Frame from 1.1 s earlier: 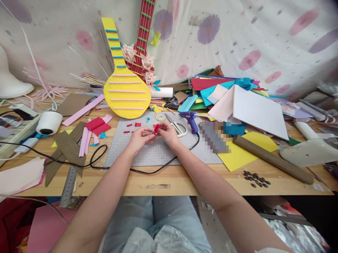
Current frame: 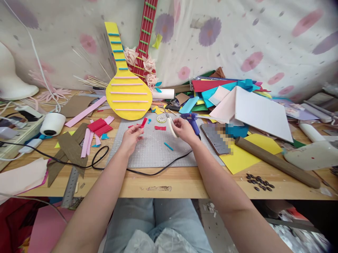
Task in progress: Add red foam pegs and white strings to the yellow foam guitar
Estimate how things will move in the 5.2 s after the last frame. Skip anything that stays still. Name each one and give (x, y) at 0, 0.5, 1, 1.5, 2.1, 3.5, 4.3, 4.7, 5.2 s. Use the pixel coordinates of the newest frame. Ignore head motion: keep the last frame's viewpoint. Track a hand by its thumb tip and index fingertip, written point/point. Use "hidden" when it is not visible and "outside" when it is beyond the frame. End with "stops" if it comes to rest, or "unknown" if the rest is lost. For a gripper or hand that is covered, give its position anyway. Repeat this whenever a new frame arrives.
small red foam strip: (143, 126) (144, 125) (146, 127) (147, 129) (152, 131) (155, 132) stops
white-handled scissors: (172, 125) (161, 136) (162, 136) (172, 124) (178, 127) stops
tiny red foam offcut: hidden (147, 120) (149, 121) (155, 116) stops
left hand: (145, 129)/(142, 127) (146, 130)/(144, 127) (148, 132)/(146, 127) (151, 133)/(147, 130) (156, 136)/(151, 133) (156, 134)/(156, 132) (157, 133)/(156, 132) (158, 134)/(156, 132) (156, 131)/(156, 131)
right hand: (169, 125)/(171, 125) (157, 143)/(161, 138) (156, 142)/(164, 141) (174, 129)/(177, 126) (151, 133)/(154, 133) (155, 132)/(155, 131) (155, 133)/(158, 130) (157, 128)/(160, 131) (155, 132)/(158, 134)

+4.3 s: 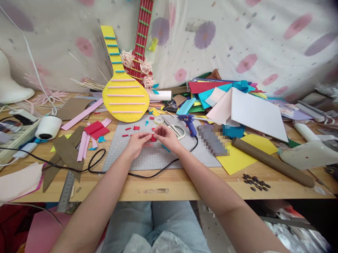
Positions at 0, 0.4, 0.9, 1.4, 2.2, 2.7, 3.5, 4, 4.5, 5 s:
small red foam strip: (154, 137) (154, 137) (153, 136) (154, 136) (153, 135) (153, 137) (153, 138) (154, 134) (147, 133) (141, 131)
white-handled scissors: (175, 129) (175, 129) (175, 129) (175, 129) (175, 129) (175, 129) (175, 129) (175, 129) (172, 129) (168, 124)
left hand: (154, 136)/(153, 135) (155, 136)/(153, 134) (153, 134)/(154, 134) (154, 135)/(153, 133) (154, 133)/(153, 132) (154, 135)/(146, 123) (154, 136)/(148, 128) (155, 135)/(152, 134) (148, 132)/(146, 131) (140, 129)/(140, 129)
right hand: (152, 135)/(155, 132) (154, 131)/(157, 134) (153, 134)/(155, 137) (154, 132)/(154, 134) (153, 135)/(152, 136) (152, 132)/(154, 136) (153, 133)/(154, 137) (154, 130)/(155, 133) (175, 129)/(178, 128) (167, 128)/(171, 124)

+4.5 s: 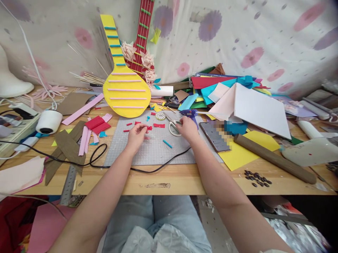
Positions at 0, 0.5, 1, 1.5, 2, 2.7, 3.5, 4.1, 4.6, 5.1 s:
small red foam strip: (148, 128) (143, 126) (143, 128) (142, 128) (144, 128) (149, 128) (152, 134) (153, 133) (152, 131) (149, 129)
white-handled scissors: (173, 124) (170, 119) (161, 133) (161, 133) (165, 125) (176, 125) stops
left hand: (149, 127)/(147, 126) (142, 124)/(141, 124) (143, 126)/(142, 124) (143, 125)/(139, 122) (144, 126)/(142, 123) (148, 128)/(148, 127) (154, 130)/(155, 132) (153, 131)/(155, 130) (152, 130)/(153, 129) (151, 125)/(149, 125)
right hand: (177, 125)/(179, 124) (168, 124)/(173, 119) (159, 138)/(163, 130) (159, 138)/(164, 130) (165, 128)/(170, 125) (153, 128)/(152, 128) (151, 133)/(153, 134) (154, 132)/(153, 133) (153, 132)/(151, 133) (149, 132)/(150, 133)

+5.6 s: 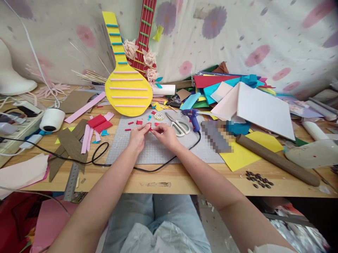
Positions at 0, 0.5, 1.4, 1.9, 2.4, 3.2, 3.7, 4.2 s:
blue hot glue gun: (192, 117) (192, 117) (192, 117) (191, 115) (168, 125) stops
right hand: (152, 131)/(153, 134) (151, 132)/(153, 133) (159, 127)/(165, 133) (185, 119)/(190, 119) (164, 131)/(168, 133) (162, 131)/(161, 129) stops

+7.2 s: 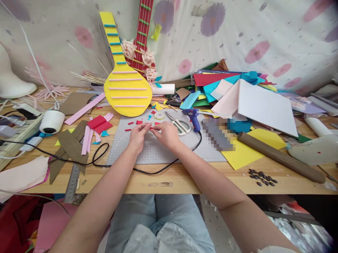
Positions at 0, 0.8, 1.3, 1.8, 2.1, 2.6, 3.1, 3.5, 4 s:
left hand: (152, 125)/(150, 125) (149, 123)/(143, 129) (153, 126)/(146, 125) (152, 127)/(145, 124) (154, 128)/(147, 124) (154, 128)/(143, 126) stops
right hand: (151, 129)/(151, 130) (147, 134)/(153, 126) (151, 130)/(160, 126) (155, 128)/(164, 125) (153, 131)/(161, 128) (153, 133)/(159, 128) (157, 129)/(159, 125) (155, 131)/(154, 126) (156, 130)/(157, 125)

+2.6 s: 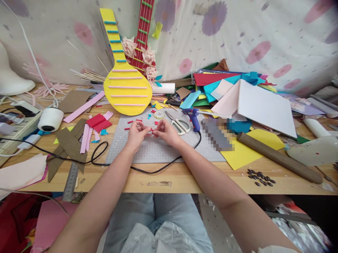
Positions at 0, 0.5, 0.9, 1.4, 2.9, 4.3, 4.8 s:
right hand: (152, 132)/(158, 128) (156, 129)/(159, 124) (154, 130)/(153, 125) (155, 129)/(156, 124) (155, 128)/(156, 125) (154, 128)/(154, 124) (177, 126)/(178, 121)

